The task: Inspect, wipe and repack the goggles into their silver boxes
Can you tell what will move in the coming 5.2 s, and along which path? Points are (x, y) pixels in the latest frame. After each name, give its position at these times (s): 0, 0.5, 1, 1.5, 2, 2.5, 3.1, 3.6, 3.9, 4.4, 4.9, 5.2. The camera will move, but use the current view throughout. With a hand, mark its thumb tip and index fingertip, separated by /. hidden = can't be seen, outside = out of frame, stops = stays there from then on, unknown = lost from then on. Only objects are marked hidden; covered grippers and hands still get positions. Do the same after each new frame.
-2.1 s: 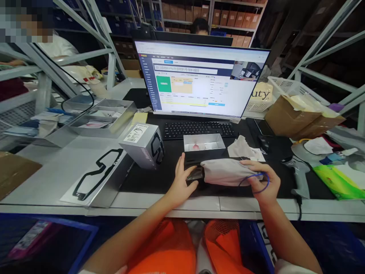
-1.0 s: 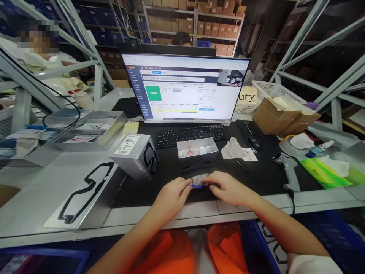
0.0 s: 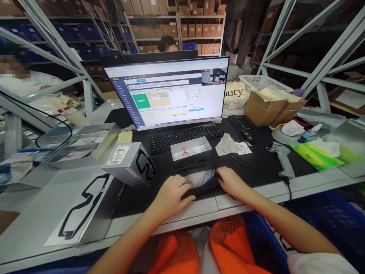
grey goggle pouch with blue cord: (200, 179) (209, 180) (196, 180) (198, 179) (201, 178) (197, 178) (199, 179) (198, 176) hidden hidden hidden hidden
black zip goggle case: (202, 186) (212, 185) (198, 188) (200, 186) (202, 184) (199, 186) (198, 187) (197, 180) (196, 183) (196, 178) (198, 177) (199, 175)
left hand: (194, 195)/(193, 188) (214, 195)/(211, 182) (198, 192)/(201, 174) (196, 185)/(195, 186) (194, 194)/(197, 171) (195, 195)/(199, 172) (197, 196)/(197, 188) (190, 193)/(193, 179) (197, 194)/(200, 179) (179, 177)/(183, 172) (179, 180)/(181, 179) (201, 188)/(202, 174)
right hand: (218, 178)/(216, 177) (224, 171)/(228, 180) (199, 183)/(204, 189) (214, 179)/(207, 180) (218, 184)/(213, 171) (204, 176)/(204, 180) (208, 189)/(205, 184) (204, 189)/(197, 162) (201, 195)/(193, 169) (204, 188)/(198, 161) (206, 186)/(202, 161) (201, 187)/(197, 163)

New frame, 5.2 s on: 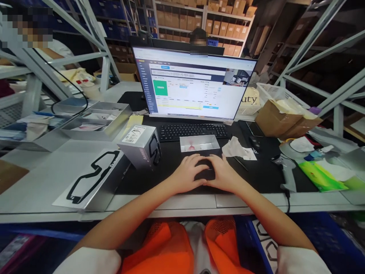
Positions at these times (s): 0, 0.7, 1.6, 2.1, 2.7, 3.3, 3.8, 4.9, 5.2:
black zip goggle case: (205, 170) (215, 172) (209, 171) (213, 153) (197, 121) (202, 136) (200, 142) (213, 143) (209, 152)
silver inner box tray: (200, 145) (200, 145) (200, 145) (200, 145) (199, 146) (202, 151) (201, 151) (205, 143) (204, 153)
silver box sleeve with goggle print: (140, 147) (140, 147) (140, 147) (140, 147) (140, 147) (140, 147) (140, 147) (164, 136) (178, 140)
left hand: (206, 183)/(209, 170) (211, 181)/(215, 160) (207, 163)/(205, 167) (183, 138)/(186, 146) (183, 121)/(181, 119) (190, 132)/(189, 129) (191, 140)/(191, 131) (145, 127)/(142, 131) (163, 135)/(161, 137)
right hand: (205, 182)/(204, 158) (225, 176)/(224, 178) (213, 173)/(214, 173) (233, 149)/(234, 155) (209, 142)/(206, 143) (221, 124)/(213, 124) (210, 137)/(206, 133) (206, 155)/(216, 135) (206, 165)/(213, 146)

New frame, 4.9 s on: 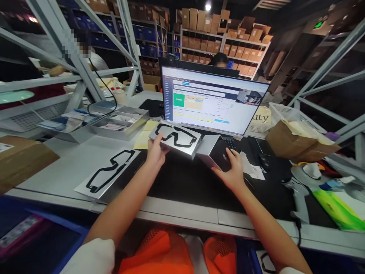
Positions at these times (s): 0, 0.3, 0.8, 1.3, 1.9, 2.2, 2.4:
black zip goggle case: (221, 155) (216, 163) (209, 166) (221, 168) hidden hidden hidden
silver inner box tray: (214, 154) (212, 163) (208, 169) (219, 170) hidden hidden hidden
silver box sleeve with goggle print: (176, 142) (188, 148) (186, 150) (191, 153) (195, 154) (209, 162) (212, 166)
left hand: (162, 132)/(159, 135) (176, 141)/(174, 143) (173, 141)/(168, 142) (180, 147)/(175, 144) (197, 172)/(191, 154) (200, 179)/(193, 149) (199, 184)/(194, 151)
right hand: (213, 166)/(225, 148) (212, 176)/(221, 157) (203, 175)/(210, 155) (225, 169)/(231, 158) (223, 158)/(220, 158) (263, 155)/(264, 154) (260, 160)/(264, 156)

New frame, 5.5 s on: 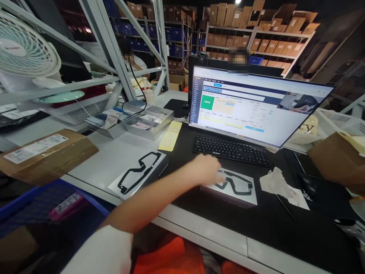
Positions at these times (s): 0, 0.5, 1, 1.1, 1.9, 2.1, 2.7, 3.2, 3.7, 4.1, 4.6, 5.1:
silver box sleeve with goggle print: (231, 187) (226, 184) (226, 184) (226, 184) (252, 182) (243, 176) (244, 180) stops
yellow sticker sheets: (171, 135) (169, 132) (167, 128) (161, 120) (200, 141) (211, 144) (224, 142) (230, 143) (231, 140) (237, 138) (238, 139) (217, 138)

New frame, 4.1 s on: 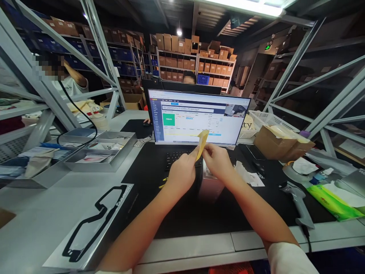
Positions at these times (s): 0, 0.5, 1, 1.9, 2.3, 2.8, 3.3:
yellow sticker sheets: (200, 148) (200, 149) (184, 153) (150, 142) (139, 151) (139, 156) (141, 155)
left hand: (191, 163)/(198, 148) (197, 163)/(203, 150) (186, 155)/(187, 141) (151, 142)/(145, 133) (142, 138)/(138, 138) (159, 140)/(153, 142) (218, 179)/(218, 156)
right hand: (203, 150)/(200, 151) (205, 150)/(204, 153) (224, 161)/(223, 165) (222, 184)/(217, 169) (222, 185)/(219, 171) (230, 186)/(231, 179) (217, 214)/(216, 185)

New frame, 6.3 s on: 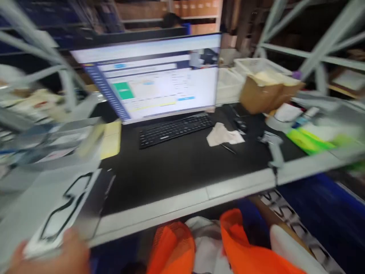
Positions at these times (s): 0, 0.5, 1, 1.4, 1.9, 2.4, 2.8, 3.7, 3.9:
silver box sleeve with goggle print: hidden hidden hidden (159, 155) (152, 166) (152, 168) (137, 171) (80, 197) (88, 182)
silver inner box tray: hidden hidden hidden hidden hidden (180, 160) (180, 157) (187, 165) (187, 164)
black zip goggle case: hidden hidden hidden hidden hidden hidden (177, 154) (186, 160) (186, 159)

